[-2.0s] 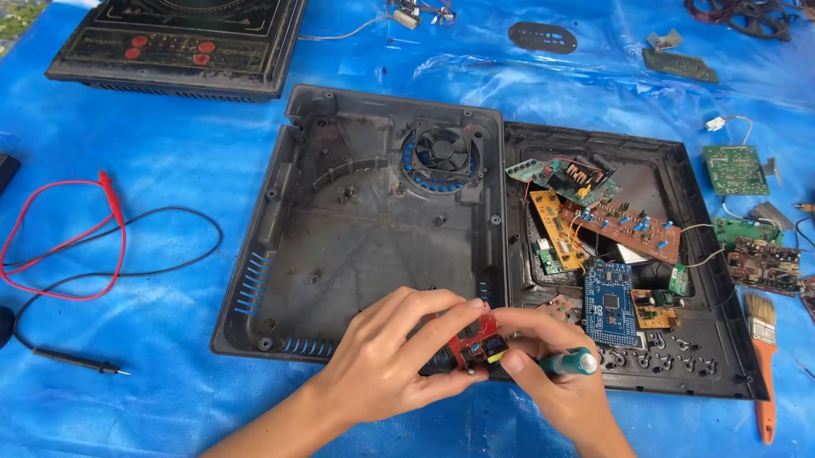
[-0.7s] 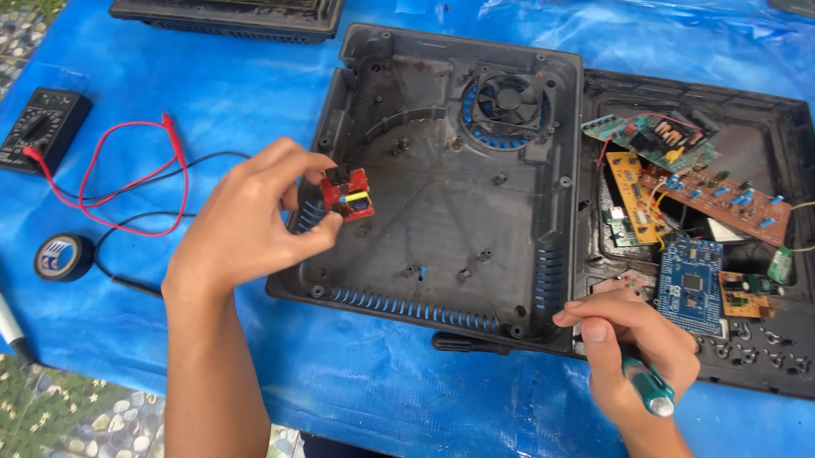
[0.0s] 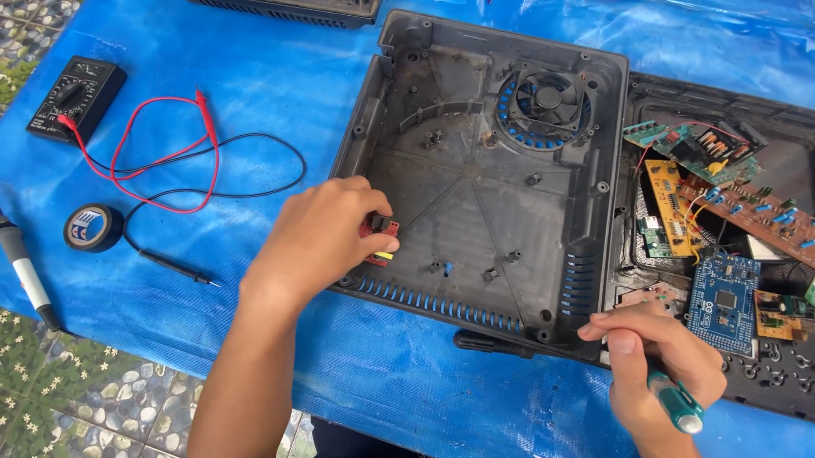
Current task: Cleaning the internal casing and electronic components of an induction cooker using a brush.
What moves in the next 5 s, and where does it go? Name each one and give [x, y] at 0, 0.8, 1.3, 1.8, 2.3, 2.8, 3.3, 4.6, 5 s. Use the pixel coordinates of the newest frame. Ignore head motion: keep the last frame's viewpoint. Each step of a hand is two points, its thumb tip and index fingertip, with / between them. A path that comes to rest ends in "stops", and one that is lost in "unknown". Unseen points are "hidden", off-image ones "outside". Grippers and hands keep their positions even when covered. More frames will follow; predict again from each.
small red circuit board: [379, 239] [366, 236] [396, 212] [442, 230] [446, 226] [518, 243] [409, 147] [324, 134] hidden
teal tester screwdriver: [674, 401] [678, 406] [725, 373] [692, 257] [656, 269] stops
orange-handled paintbrush: outside outside outside outside outside outside outside [534, 138] [747, 203]
left hand: [393, 245]/[384, 225] [362, 201]/[382, 205] [394, 200]/[400, 192] [441, 225]/[441, 207] [444, 231]/[463, 202] [499, 252]/[508, 230] [396, 160]/[395, 140] [301, 126]/[319, 118] [327, 117]/[337, 127]
right hand: [623, 325]/[598, 321] [624, 325]/[602, 323] [785, 388]/[722, 348] [679, 262]/[710, 243] outside outside outside [552, 95]/[539, 112] outside

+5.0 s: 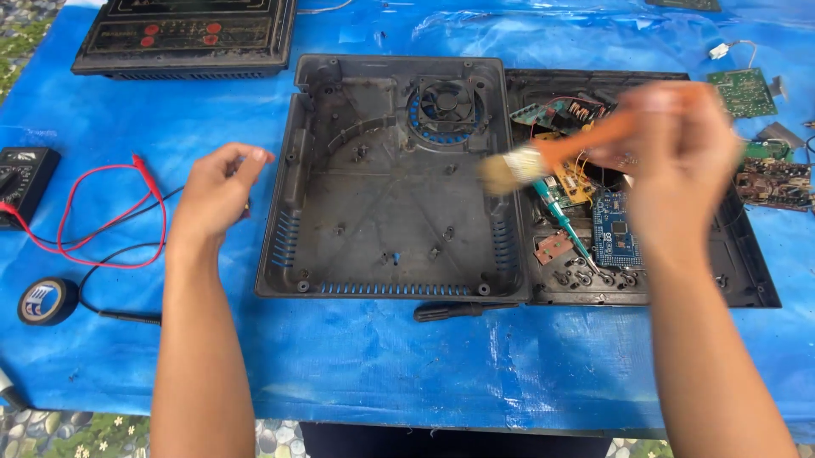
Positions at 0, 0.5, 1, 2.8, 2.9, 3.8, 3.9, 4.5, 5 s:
orange-handled paintbrush: [579, 142] [616, 353] [625, 372] [553, 238] [527, 231] [276, 162] [177, 177] [218, 144] [209, 183]
black vented cooker bottom casing: [392, 182] [396, 180] [278, 155] hidden [98, 125] [79, 104] [68, 86] [57, 79] [13, 87]
small black cooling fan: [446, 103] [451, 102] [348, 6] [443, 141] [441, 161] [452, 177] stops
left hand: [261, 152]/[273, 160] [311, 130]/[307, 145] [67, 43]/[38, 112] unknown
right hand: [654, 92]/[632, 103] [551, 265]/[544, 251] [546, 288]/[521, 262] [439, 183]/[462, 129] [438, 205]/[460, 143] [298, 128]/[283, 134] [231, 166]/[203, 146] [262, 134]/[246, 129] [218, 172]/[216, 164]

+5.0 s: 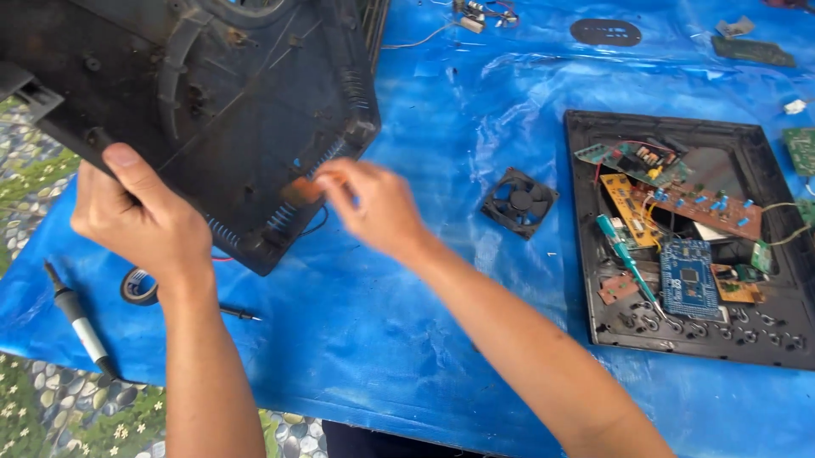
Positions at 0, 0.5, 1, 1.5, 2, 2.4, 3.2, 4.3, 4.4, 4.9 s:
orange-handled paintbrush: [309, 190] [366, 130] [344, 168] [306, 156] [309, 102] [343, 116] [355, 119] [249, 99] [262, 141] [252, 180]
black vented cooker bottom casing: [210, 102] [194, 94] [186, 85] [183, 76] [194, 90] [195, 79] [189, 74] [205, 72] stops
left hand: [117, 154]/[140, 197] [105, 149]/[140, 201] [105, 149]/[140, 201] [96, 150]/[153, 189] [102, 157]/[157, 190] [100, 153]/[155, 186] [103, 152]/[160, 187] [111, 154]/[163, 179] stops
right hand: [322, 181]/[319, 174] [395, 115]/[384, 117] [356, 149]/[353, 147] [339, 188]/[324, 175] [344, 149]/[330, 131] [360, 147]/[354, 131] [386, 151]/[371, 137] [329, 166]/[288, 138] [330, 170]/[291, 148] [327, 228]/[282, 210]

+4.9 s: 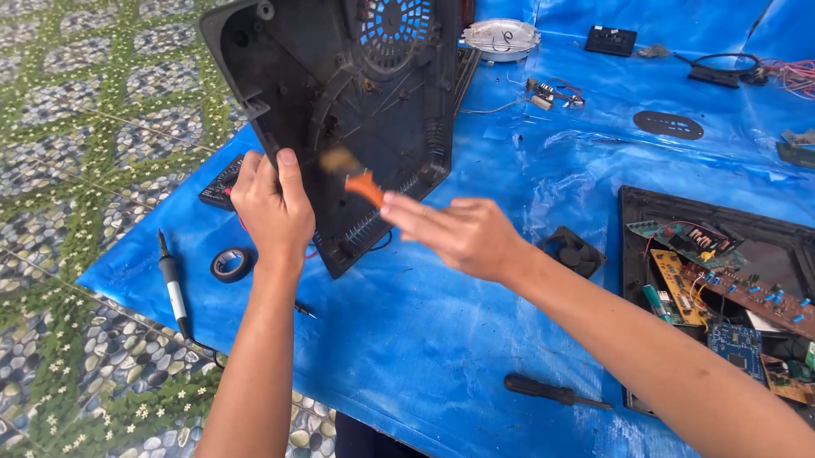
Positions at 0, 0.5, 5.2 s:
orange-handled paintbrush: [364, 187] [469, 33] [446, 109]
left hand: [278, 154]/[297, 182] [284, 154]/[292, 186] [287, 158]/[290, 154]
right hand: [409, 236]/[381, 214] [497, 58]/[486, 25] [485, 135]/[471, 115]

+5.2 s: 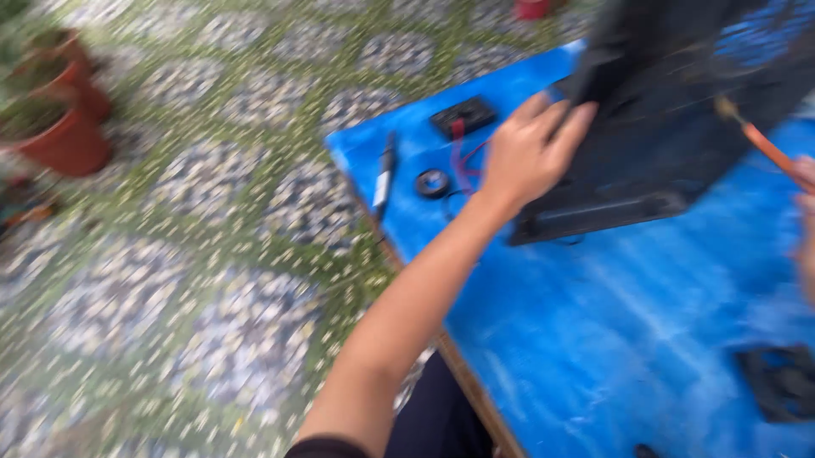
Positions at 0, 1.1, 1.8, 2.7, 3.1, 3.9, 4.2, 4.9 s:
orange-handled paintbrush: [764, 144] outside [810, 63] [623, 153] [588, 205] [624, 231] [624, 229] [715, 226]
black vented cooker bottom casing: [669, 108] [704, 87] [715, 99] [696, 93] [682, 92] [684, 103] [693, 103] [692, 97]
left hand: [583, 120]/[582, 116] [584, 106]/[556, 143] [594, 114]/[564, 146] [572, 109]/[553, 147] [571, 105]/[551, 144] [572, 110]/[556, 150] [579, 109]/[565, 151] [582, 108]/[565, 151]
right hand: [804, 196]/[797, 164] outside [801, 158]/outside [642, 241]/[621, 198] [608, 276]/[591, 238] [650, 248]/[636, 224] [657, 246]/[642, 228] [745, 245]/[731, 238]

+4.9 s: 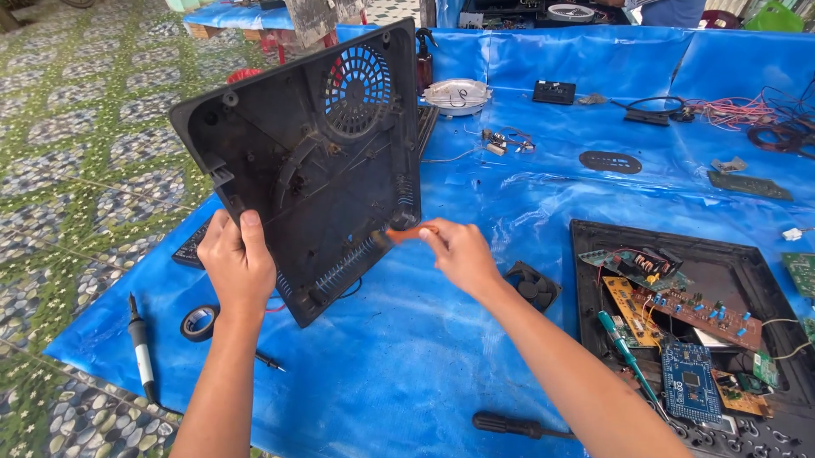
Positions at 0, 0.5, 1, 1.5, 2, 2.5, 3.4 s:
right hand: [425, 236]/[418, 236] [437, 224]/[425, 223] [424, 231]/[417, 231] [425, 229]/[418, 225] [418, 239]/[408, 233] [422, 236]/[415, 225] [414, 240]/[405, 231]

